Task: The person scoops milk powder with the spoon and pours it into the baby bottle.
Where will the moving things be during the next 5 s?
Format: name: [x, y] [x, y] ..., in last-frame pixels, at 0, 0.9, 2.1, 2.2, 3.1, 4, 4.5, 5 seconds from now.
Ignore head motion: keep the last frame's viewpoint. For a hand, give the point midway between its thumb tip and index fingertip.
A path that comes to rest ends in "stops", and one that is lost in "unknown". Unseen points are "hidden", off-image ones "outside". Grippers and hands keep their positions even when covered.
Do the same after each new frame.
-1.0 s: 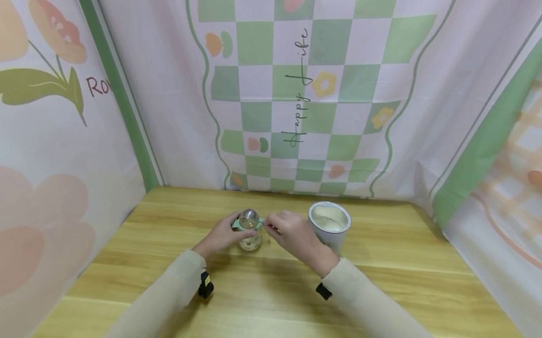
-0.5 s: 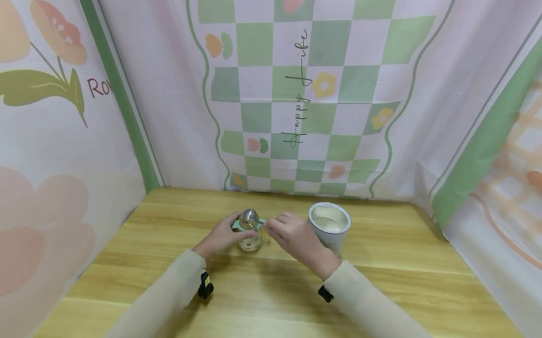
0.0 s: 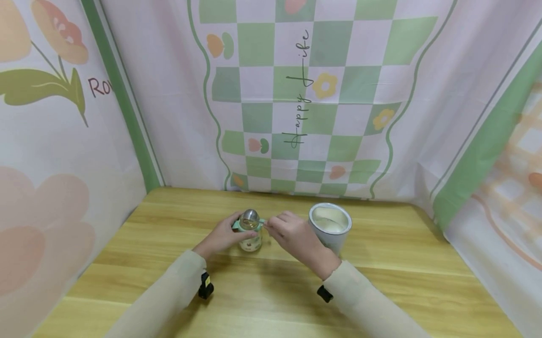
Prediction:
metal measuring spoon: [258, 221] [264, 212] [294, 205] [297, 204] [326, 202] [342, 211] [340, 217] [334, 217]
left hand: [264, 221] [265, 222] [266, 222] [266, 221] [285, 209] [324, 219] [337, 219] [340, 222]
right hand: [278, 228] [288, 210] [320, 200] [324, 199] [355, 196] [367, 205] [360, 213] [352, 215]

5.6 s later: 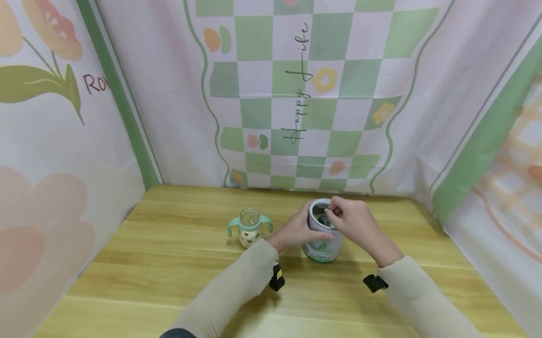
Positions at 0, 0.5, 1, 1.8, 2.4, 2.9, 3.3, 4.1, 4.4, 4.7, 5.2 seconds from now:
metal measuring spoon: [325, 214] [321, 214] [326, 214] [335, 213] [336, 212] [337, 210] [339, 208] [337, 204] [333, 202] [327, 200] [310, 197]
left hand: [341, 219] [343, 220] [341, 218] [340, 218] [340, 219] [338, 219] [339, 219] [332, 215] [323, 211] [317, 209] [300, 205]
right hand: [339, 213] [332, 216] [339, 211] [359, 203] [360, 205] [363, 203] [366, 201] [364, 196] [360, 194] [353, 192] [336, 190]

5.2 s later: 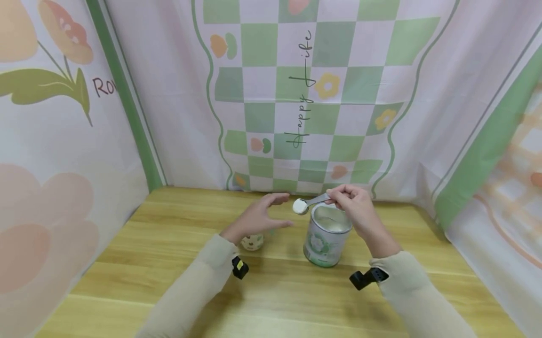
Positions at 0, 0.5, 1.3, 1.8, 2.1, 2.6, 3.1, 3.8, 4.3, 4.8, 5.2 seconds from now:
metal measuring spoon: [312, 201] [295, 202] [275, 202] [266, 204] [264, 207] [262, 211] [261, 216] stops
left hand: [302, 208] [279, 212] [266, 221] stops
right hand: [338, 194] [321, 194] [299, 193] [289, 197] [285, 200] [281, 206] [277, 213] [278, 217] [280, 224] [283, 228] [283, 228]

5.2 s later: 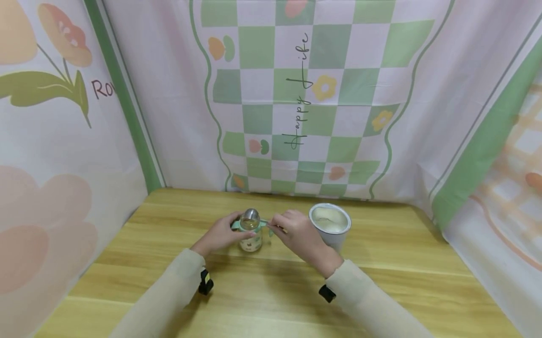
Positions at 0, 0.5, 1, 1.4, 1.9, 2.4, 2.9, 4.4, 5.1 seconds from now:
metal measuring spoon: [262, 220] [263, 218] [266, 211] [272, 207] [288, 204] [307, 202] [329, 201] [337, 219] [334, 222]
left hand: [263, 223] [264, 223] [264, 223] [265, 223] [267, 220] [277, 213] [299, 214] [342, 226] [341, 225]
right hand: [281, 229] [282, 224] [289, 210] [298, 203] [314, 196] [335, 194] [356, 193] [356, 212] [350, 216]

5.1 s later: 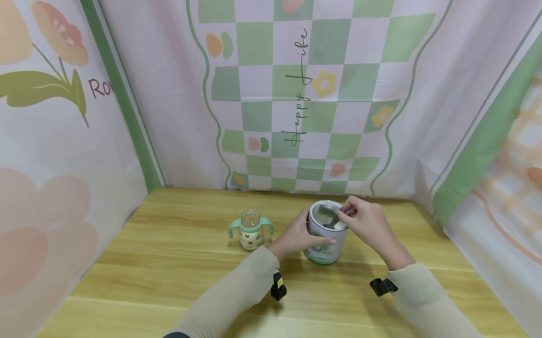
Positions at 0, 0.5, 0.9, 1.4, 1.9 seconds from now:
left hand: [342, 222] [341, 223] [341, 223] [343, 223] [330, 215]

